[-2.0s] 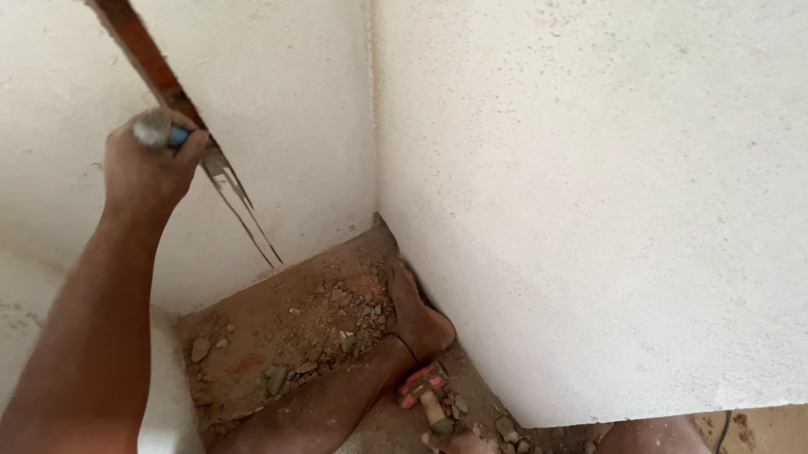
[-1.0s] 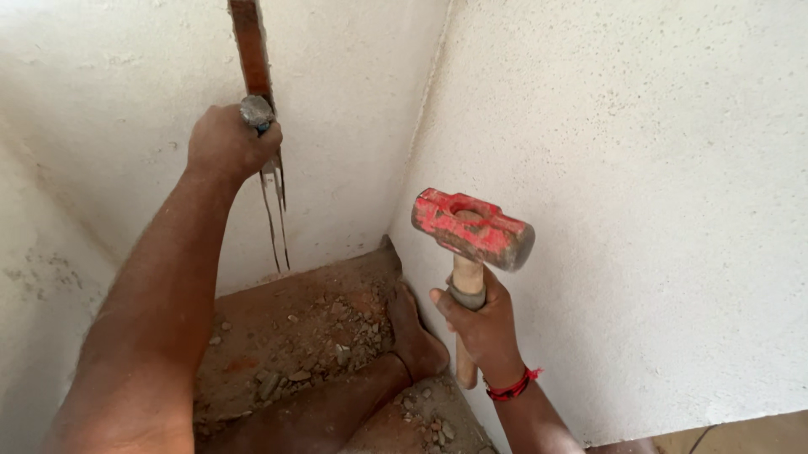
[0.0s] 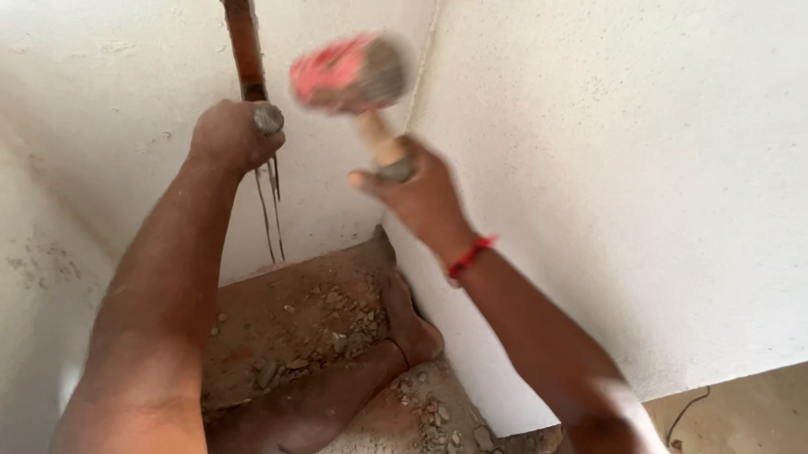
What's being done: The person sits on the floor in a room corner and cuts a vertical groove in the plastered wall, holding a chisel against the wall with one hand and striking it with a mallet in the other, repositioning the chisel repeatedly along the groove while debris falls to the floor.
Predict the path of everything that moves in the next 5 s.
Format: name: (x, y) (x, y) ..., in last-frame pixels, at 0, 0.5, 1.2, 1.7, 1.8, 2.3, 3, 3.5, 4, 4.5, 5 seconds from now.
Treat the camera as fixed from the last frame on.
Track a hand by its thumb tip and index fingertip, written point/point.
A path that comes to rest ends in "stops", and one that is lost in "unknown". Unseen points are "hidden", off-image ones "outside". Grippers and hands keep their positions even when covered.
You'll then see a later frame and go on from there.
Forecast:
red-headed mallet with wooden handle: (374, 126) (326, 145) (369, 147) (334, 135) (353, 132) (324, 139) (332, 135) (452, 68) (521, 78) (405, 156) (312, 149)
left hand: (274, 137)/(265, 133) (272, 134)/(257, 133) (280, 134)/(255, 125) (278, 137)/(254, 130) (283, 138)/(257, 123) (275, 129)/(256, 134) (276, 131)/(258, 120) (276, 134)/(250, 127) (276, 135)/(258, 135) (271, 135)/(250, 128) (267, 138)/(251, 120)
right hand: (354, 176)/(379, 166) (335, 184)/(355, 170) (360, 189)/(380, 172) (338, 176)/(360, 161) (349, 179)/(367, 167) (340, 183)/(360, 173) (352, 185)/(360, 170) (364, 88)/(367, 108) (451, 113)/(453, 133) (394, 199)/(409, 192) (332, 184)/(343, 172)

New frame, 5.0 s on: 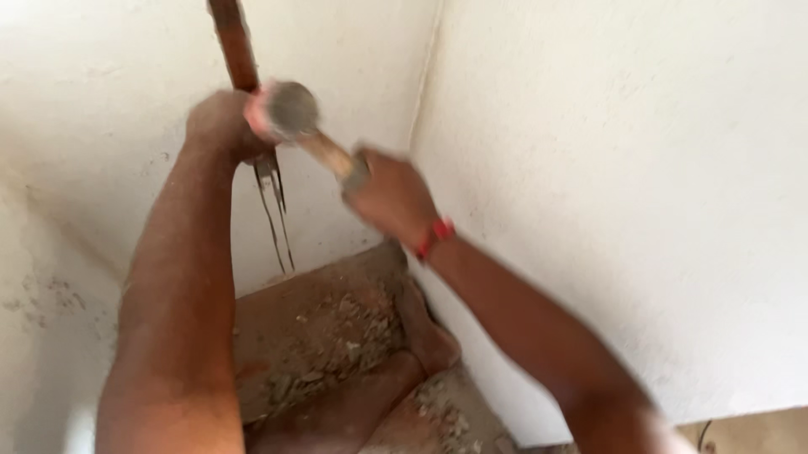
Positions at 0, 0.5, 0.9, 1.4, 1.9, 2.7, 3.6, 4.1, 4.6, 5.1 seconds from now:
blue steel chisel: (265, 124) (262, 130) (262, 130) (262, 130) (262, 130) (286, 127) stops
red-headed mallet with wooden handle: (322, 148) (443, 378) (425, 410) (422, 438) (451, 425) (443, 424) (344, 403) (281, 161) (295, 363) (401, 314)
left hand: (274, 138)/(257, 119) (262, 179)/(222, 173) (454, 285)/(430, 272) (476, 313)/(430, 272) (260, 125)/(229, 109) (266, 78)/(252, 64) (380, 381)/(380, 377) (318, 166)/(323, 172) (335, 338)/(331, 344) (398, 412)/(368, 371)
right hand: (344, 184)/(356, 171) (428, 424)/(431, 406) outside/(423, 426) outside outside/(442, 450) outside/(432, 445) (431, 427)/(432, 406) (380, 199)/(405, 205) (389, 373)/(389, 355) (370, 358)/(372, 352)

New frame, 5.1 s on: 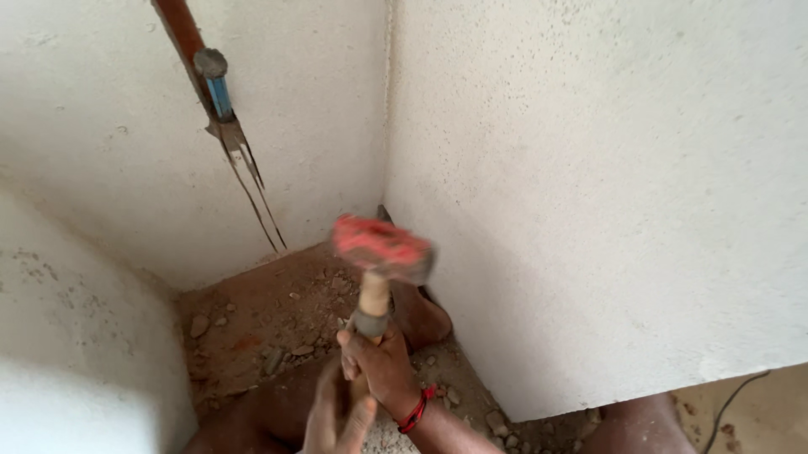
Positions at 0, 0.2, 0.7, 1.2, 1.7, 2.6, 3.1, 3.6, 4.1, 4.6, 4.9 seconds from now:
blue steel chisel: (218, 92) (218, 92) (218, 92) (218, 92) (218, 92) (214, 105) (234, 146) (201, 115) (209, 127) (219, 128) (223, 117)
red-headed mallet with wooden handle: (375, 289) (386, 269) (324, 226) (402, 253) (281, 193) (416, 370) (445, 381) (437, 407) stops
left hand: (369, 388)/(345, 347) (339, 391)/(310, 378) (219, 319)/(190, 311) (299, 342)/(278, 324) (202, 331)/(171, 320) (217, 98)/(190, 115) (232, 171)/(216, 188) (172, 104)/(153, 118) (167, 120)/(158, 138) (180, 119)/(171, 142) (194, 98)/(170, 111)
right hand: (341, 332)/(345, 328) (342, 307)/(337, 301) (282, 212)/(268, 228) (357, 255)/(356, 266) (201, 185)/(218, 214) (396, 406)/(406, 410) (423, 425)/(433, 420) (427, 436)/(436, 427) (429, 443)/(440, 430) stops

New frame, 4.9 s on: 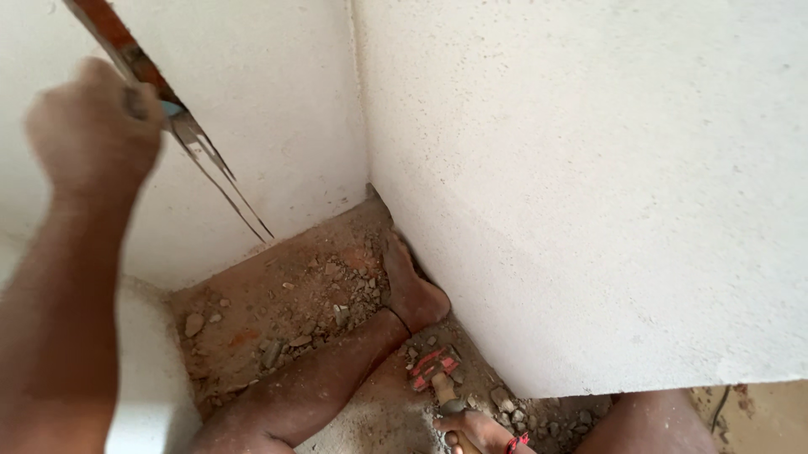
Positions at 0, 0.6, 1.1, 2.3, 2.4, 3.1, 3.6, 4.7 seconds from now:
blue steel chisel: (157, 107) (102, 72) (143, 108) (148, 86) (162, 90) (154, 71) (173, 69) (180, 68)
red-headed mallet with wooden handle: (442, 385) (441, 385) (440, 385) (441, 386) (441, 387) (441, 384) (442, 378) (401, 240)
left hand: (133, 86)/(106, 104) (66, 34)/(63, 41) (110, 60)/(86, 72) (161, 72)/(143, 48) (162, 76)/(140, 52) (170, 71)/(133, 65) (189, 66)/(157, 70) (199, 60)/(166, 49)
right hand: (435, 423)/(444, 404) (431, 420)/(448, 422) (433, 419)/(443, 403) (434, 422)/(436, 403) (430, 420)/(436, 419) (432, 419)/(439, 418) (432, 420)/(441, 413) (374, 283)/(390, 250)

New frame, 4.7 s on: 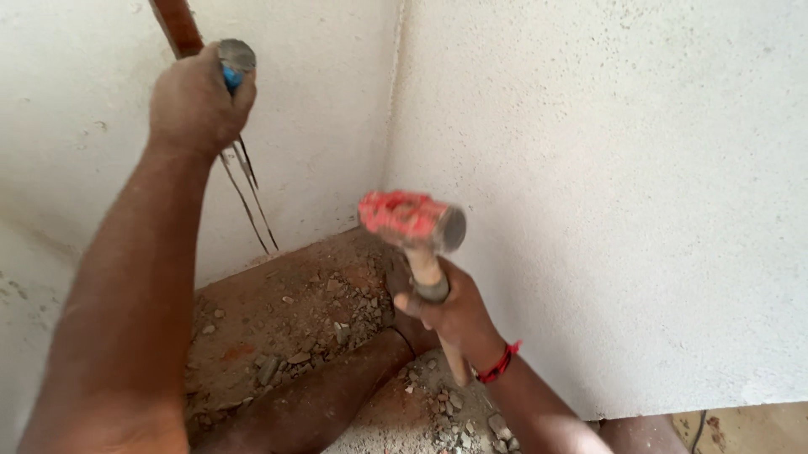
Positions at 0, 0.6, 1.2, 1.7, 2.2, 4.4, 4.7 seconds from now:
blue steel chisel: (231, 79) (240, 74) (249, 77) (231, 71) (229, 69) (208, 63) (209, 64)
red-headed mallet with wooden handle: (423, 262) (339, 96) (337, 113) (333, 73) (453, 69) (394, 92) (412, 222)
left hand: (251, 74)/(218, 60) (257, 77)/(237, 68) (266, 74)/(240, 62) (248, 65)/(225, 52) (247, 65)/(222, 56) (227, 56)/(207, 57) (229, 52)/(204, 48)
right hand: (398, 302)/(409, 271) (328, 157)/(347, 144) (331, 172)/(344, 151) (333, 98)/(349, 93) (434, 9)/outside (368, 152)/(377, 124) unknown

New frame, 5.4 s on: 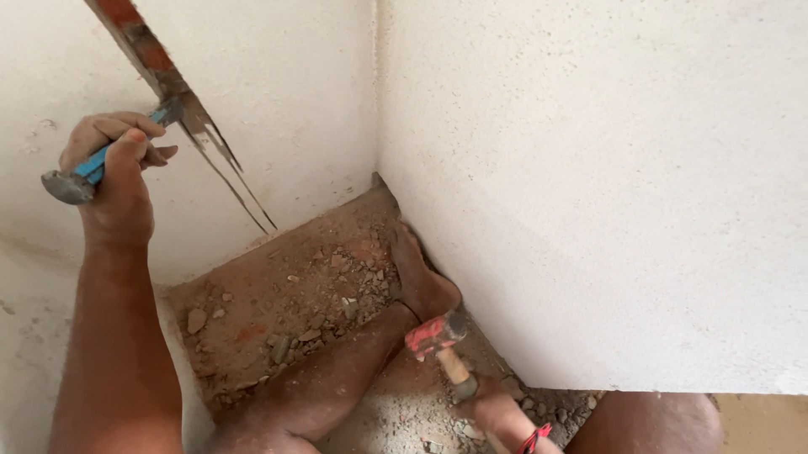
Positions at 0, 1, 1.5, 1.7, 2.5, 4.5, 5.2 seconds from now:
blue steel chisel: (121, 149) (131, 95) (108, 91) (75, 93) (121, 94) (151, 67) (156, 56)
red-headed mallet with wooden handle: (449, 361) (438, 367) (440, 365) (440, 364) (444, 349) (379, 118) outside
left hand: (134, 130)/(147, 139) (164, 93)/(176, 100) (120, 61)/(131, 77) (81, 54)/(92, 62) (118, 38)/(142, 65) (167, 33)/(180, 56) (175, 34)/(188, 67)
right hand: (449, 407)/(454, 390) (439, 411)/(455, 412) (441, 410)/(449, 404) (440, 409)/(445, 399) (446, 393)/(449, 363) outside (285, 46)/(281, 26)

